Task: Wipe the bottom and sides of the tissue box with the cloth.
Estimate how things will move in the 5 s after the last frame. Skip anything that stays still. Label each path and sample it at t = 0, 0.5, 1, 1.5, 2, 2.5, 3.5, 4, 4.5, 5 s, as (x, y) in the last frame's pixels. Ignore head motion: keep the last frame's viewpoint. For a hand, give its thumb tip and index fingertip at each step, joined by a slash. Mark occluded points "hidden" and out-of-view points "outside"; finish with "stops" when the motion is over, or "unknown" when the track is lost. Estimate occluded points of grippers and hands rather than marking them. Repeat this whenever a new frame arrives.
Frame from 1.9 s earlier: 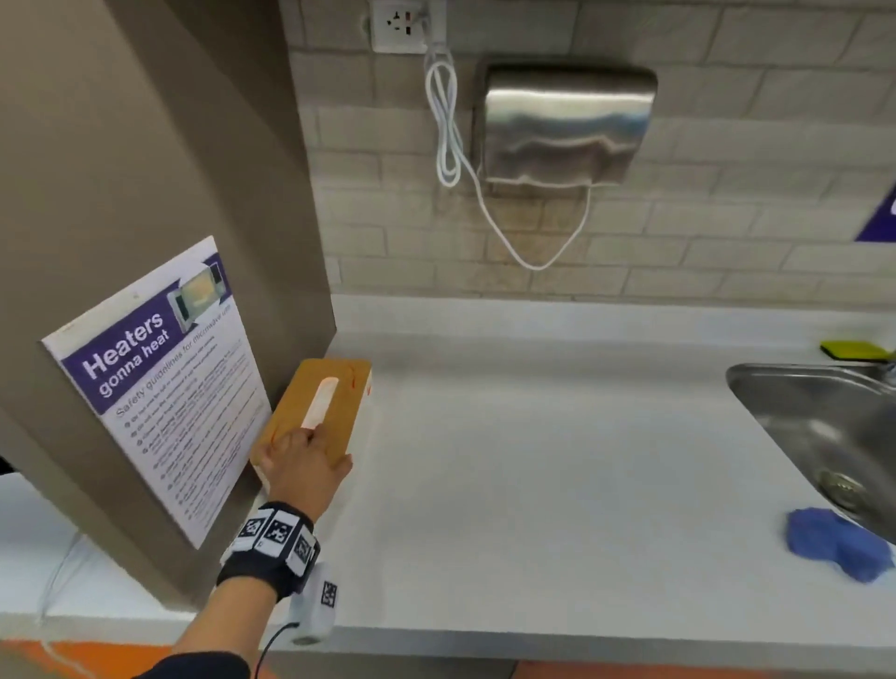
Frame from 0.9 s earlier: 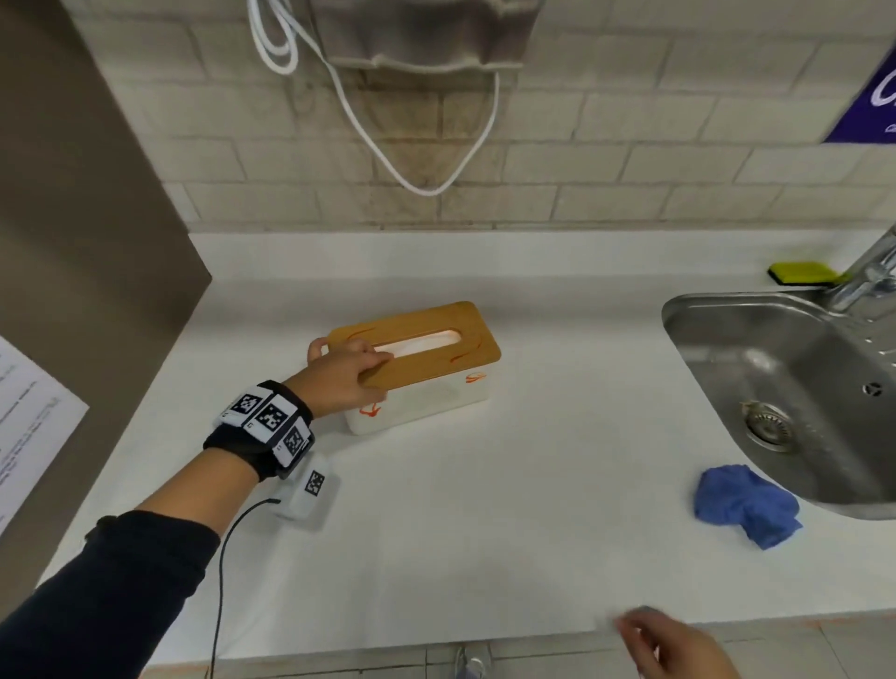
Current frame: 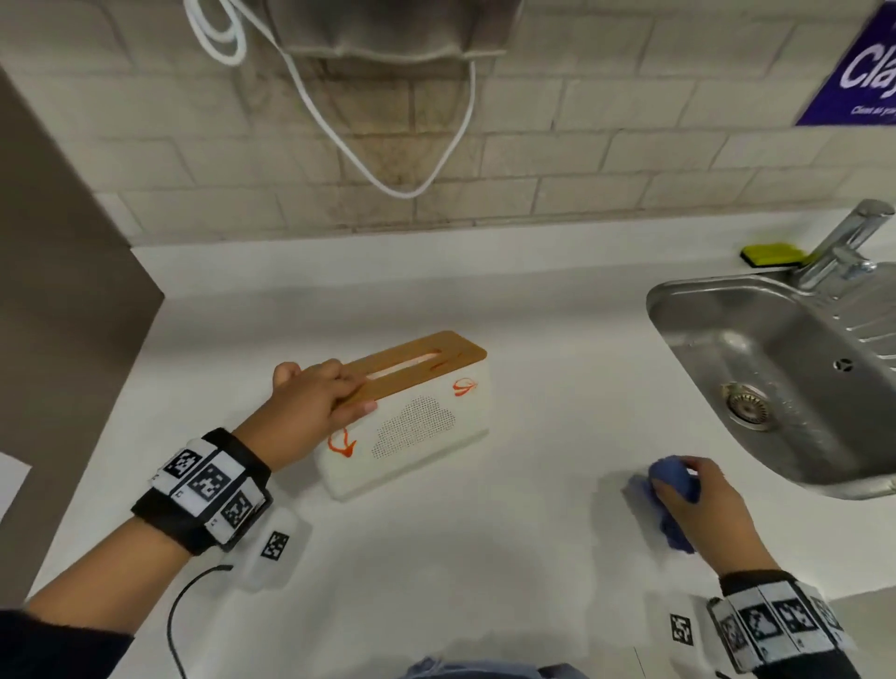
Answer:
white tissue box with wooden lid: (405, 413) (376, 433) (388, 425) (393, 417) (393, 407) (383, 414) (384, 425) stops
blue cloth: (673, 497) (434, 374) (489, 422) (334, 461) (296, 435) (364, 530) (463, 402) (492, 470) (494, 503) (514, 459)
left hand: (377, 405)/(380, 388) (350, 391)/(368, 399) (350, 389)/(368, 394) (345, 395)/(359, 396) (340, 380)/(340, 399) (341, 385)/(339, 397) (343, 389)/(368, 370) (345, 392)/(375, 372) stops
right hand: (656, 483)/(669, 474) (420, 397)/(421, 370) (488, 424)/(478, 411) (338, 467)/(328, 446) (308, 444)/(294, 424) (354, 514)/(361, 507) (468, 406)/(467, 386) (498, 427)/(490, 445) (519, 485)/(542, 449) (536, 435)/(537, 442)

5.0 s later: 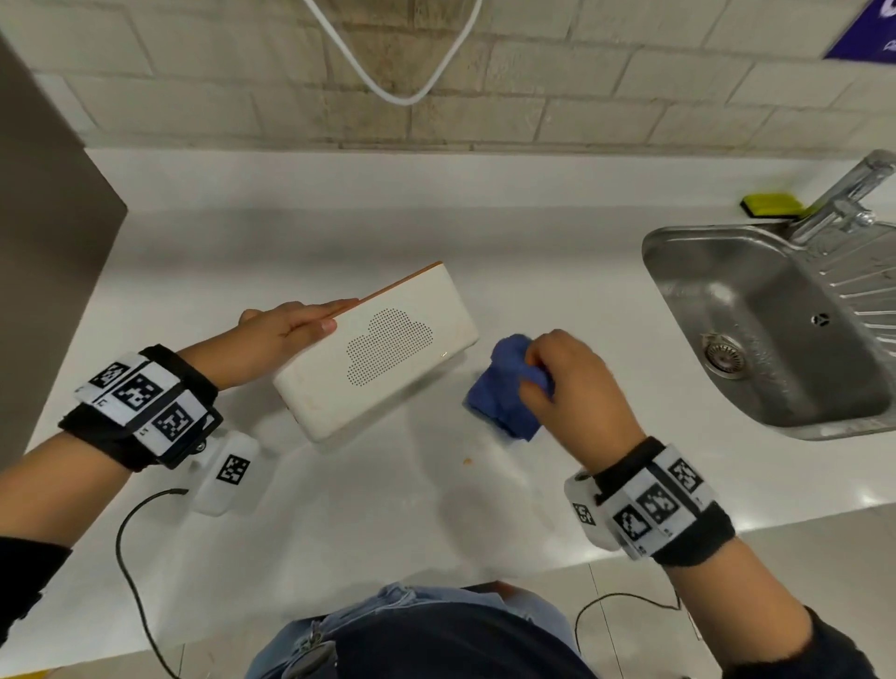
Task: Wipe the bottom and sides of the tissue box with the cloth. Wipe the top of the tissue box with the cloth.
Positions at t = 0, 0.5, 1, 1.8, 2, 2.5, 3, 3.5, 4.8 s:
white tissue box with wooden lid: (378, 351) (379, 352) (379, 363) (386, 348) (382, 350) (379, 373) (374, 364) (353, 353) (352, 351)
blue cloth: (507, 388) (459, 445) (463, 307) (322, 388) (318, 403) (456, 369) (510, 339) (428, 333) (413, 353)
left hand: (338, 313)/(368, 296) (335, 315)/(362, 294) (345, 320)/(374, 301) (338, 320)/(369, 304) (344, 315)/(368, 297) (355, 341)/(381, 315) (354, 381)/(348, 320) (355, 409)/(334, 369) (352, 412)/(335, 369)
right hand: (529, 366)/(530, 372) (474, 448)/(483, 383) (482, 327)/(464, 281) (335, 420)/(291, 371) (312, 441)/(278, 413) (458, 382)/(438, 388) (518, 332)/(514, 308) (438, 338)/(418, 328) (406, 373)/(397, 365)

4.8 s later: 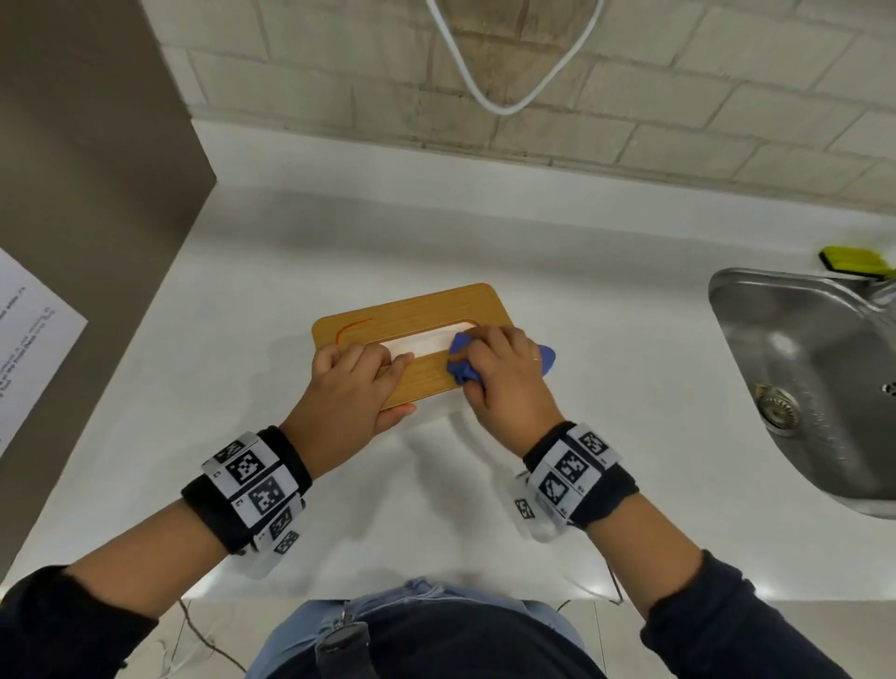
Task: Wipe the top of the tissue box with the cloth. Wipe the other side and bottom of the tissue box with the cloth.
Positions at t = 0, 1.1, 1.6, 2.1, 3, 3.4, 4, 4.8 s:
white tissue box with wooden lid: (416, 347) (339, 427) (337, 424) (363, 404) (385, 414) (427, 336) (403, 282) (420, 293)
blue cloth: (476, 358) (359, 335) (413, 448) (441, 398) (507, 484) (492, 339) (412, 262) (507, 292)
left hand: (409, 406)/(396, 362) (323, 389)/(314, 335) (323, 388)/(317, 331) (362, 367)/(363, 316) (362, 492)/(360, 434) (444, 272)/(410, 297) (394, 164)/(395, 260) (421, 203)/(412, 263)
right hand: (468, 377)/(457, 368) (375, 343)/(346, 334) (430, 444)/(391, 443) (451, 389)/(417, 388) (513, 457)/(493, 443) (490, 354)/(497, 300) (393, 266)/(371, 229) (537, 273)/(500, 250)

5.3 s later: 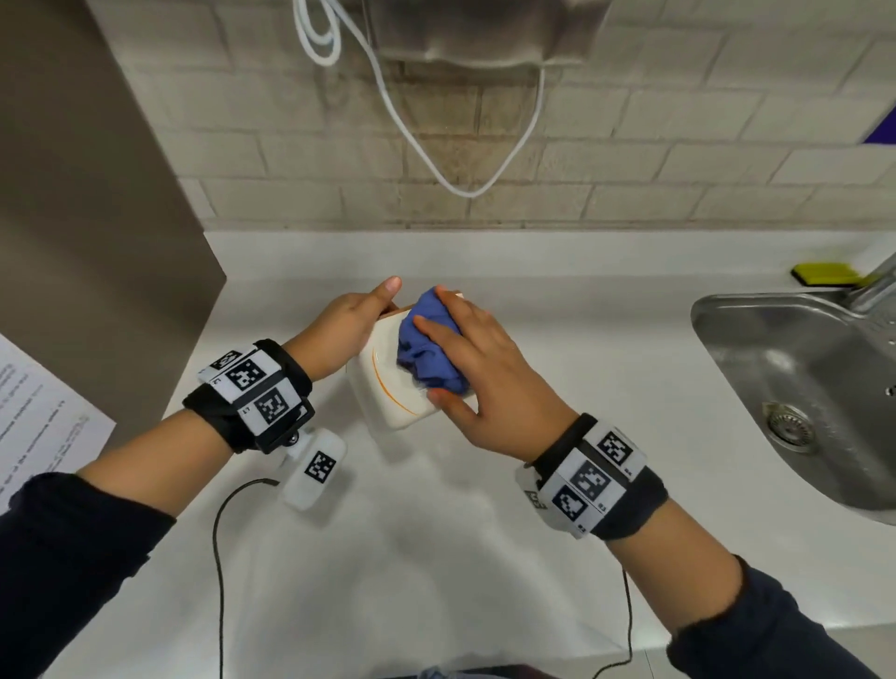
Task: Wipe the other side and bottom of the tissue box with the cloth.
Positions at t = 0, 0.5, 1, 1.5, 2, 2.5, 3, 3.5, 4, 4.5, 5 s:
white tissue box with wooden lid: (407, 364) (417, 344) (407, 352) (413, 349) (417, 355) (425, 362) (422, 356) (421, 366) (419, 375) (426, 382) (438, 417)
blue cloth: (430, 344) (367, 390) (450, 376) (379, 349) (396, 417) (519, 353) (381, 422) (474, 395) (458, 361) (481, 471) (572, 430)
left hand: (402, 279)/(410, 327) (417, 284)/(414, 324) (411, 294)/(403, 319) (401, 273)/(399, 326) (420, 307)/(414, 330) (424, 308)/(419, 325) (420, 306)/(422, 324) (423, 323)/(417, 336) (420, 311)/(421, 334) (422, 368)/(421, 347) (364, 456)/(396, 433)
right hand: (434, 384)/(424, 319) (385, 418)/(355, 407) (466, 390)/(441, 394) (392, 383)/(359, 357) (429, 436)/(422, 448) (535, 366)/(516, 377) (418, 439)/(392, 452) (502, 405)/(483, 426) (488, 373)/(447, 333) (507, 462)/(456, 459) (597, 412)/(552, 398)

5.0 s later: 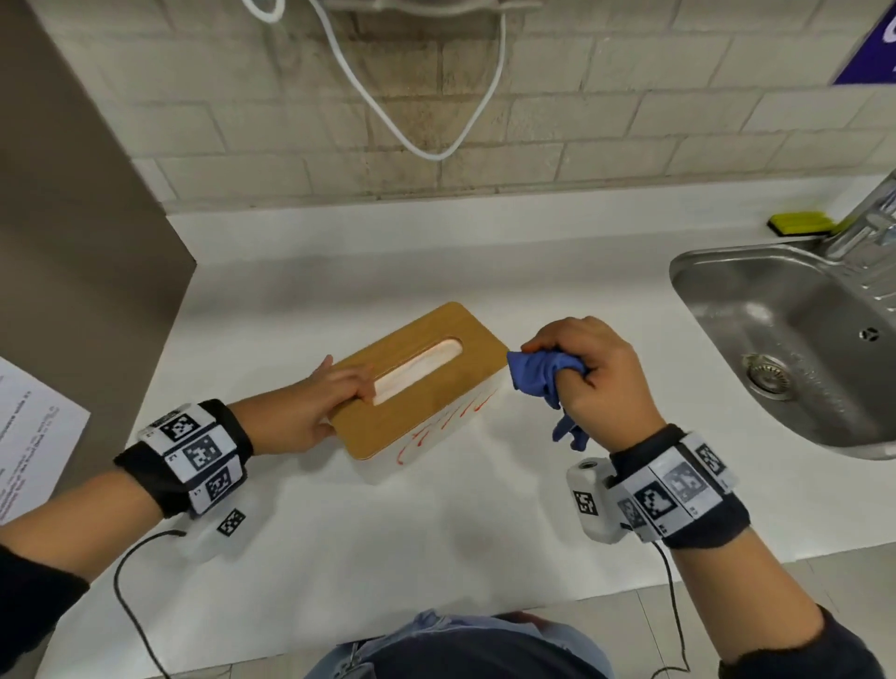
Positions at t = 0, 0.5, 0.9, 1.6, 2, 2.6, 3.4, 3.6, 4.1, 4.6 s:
white tissue box with wooden lid: (417, 385) (412, 386) (400, 390) (382, 378) (389, 368) (389, 384) (401, 392) stops
blue cloth: (546, 384) (493, 431) (517, 349) (402, 340) (337, 394) (404, 487) (493, 449) (497, 444) (510, 435) (521, 442)
left hand: (345, 428)/(376, 404) (386, 447)/(374, 404) (327, 380)/(354, 360) (323, 358)/(351, 348) (308, 351)/(348, 347) (312, 356)/(349, 346) (332, 377)/(359, 358) (333, 377)/(359, 357) (335, 377)/(358, 360) (329, 383)/(358, 359)
right hand: (569, 364)/(526, 354) (511, 415)/(473, 408) (528, 350)/(528, 310) (407, 360)/(402, 326) (352, 412)/(333, 387) (413, 460)/(397, 478) (516, 424)/(530, 424) (517, 418)/(533, 422) (510, 454)/(521, 453) (530, 421)/(549, 419)

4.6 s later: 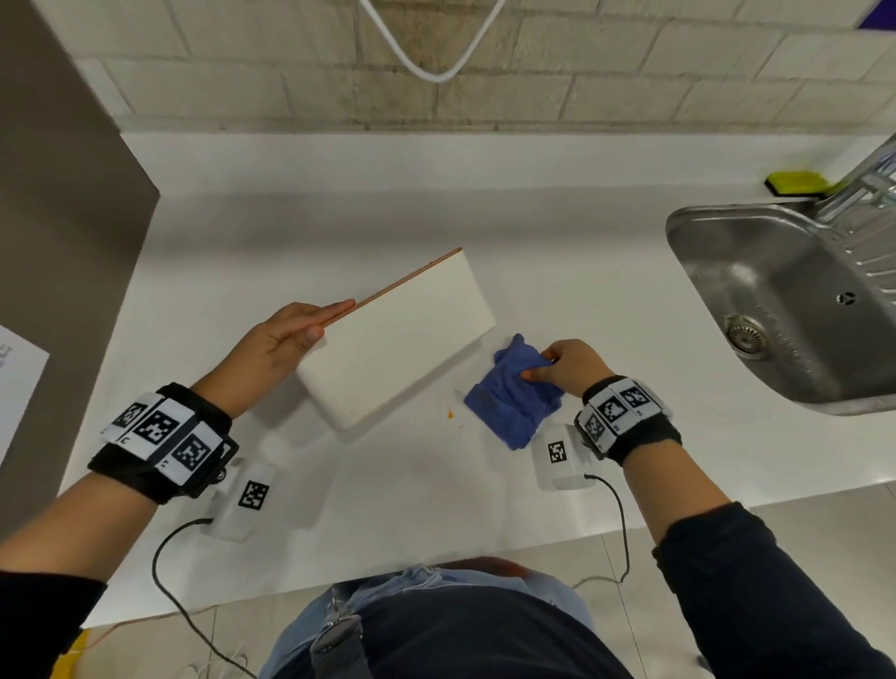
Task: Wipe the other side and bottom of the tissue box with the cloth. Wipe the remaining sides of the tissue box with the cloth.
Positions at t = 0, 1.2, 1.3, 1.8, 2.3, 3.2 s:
white tissue box with wooden lid: (398, 339) (397, 338) (393, 337) (378, 338) (392, 329) (391, 330)
blue cloth: (512, 393) (517, 387) (511, 362) (427, 314) (331, 385) (506, 321)
left hand: (322, 325)/(350, 302) (320, 322)/(350, 302) (319, 319)/(350, 301) (318, 312)/(350, 297) (314, 304)/(350, 294) (331, 331)/(351, 297)
right hand: (523, 373)/(541, 372) (518, 363)/(501, 347) (521, 335)/(506, 313) (396, 318)/(416, 262) (331, 430)/(288, 409) (519, 341)/(492, 317)

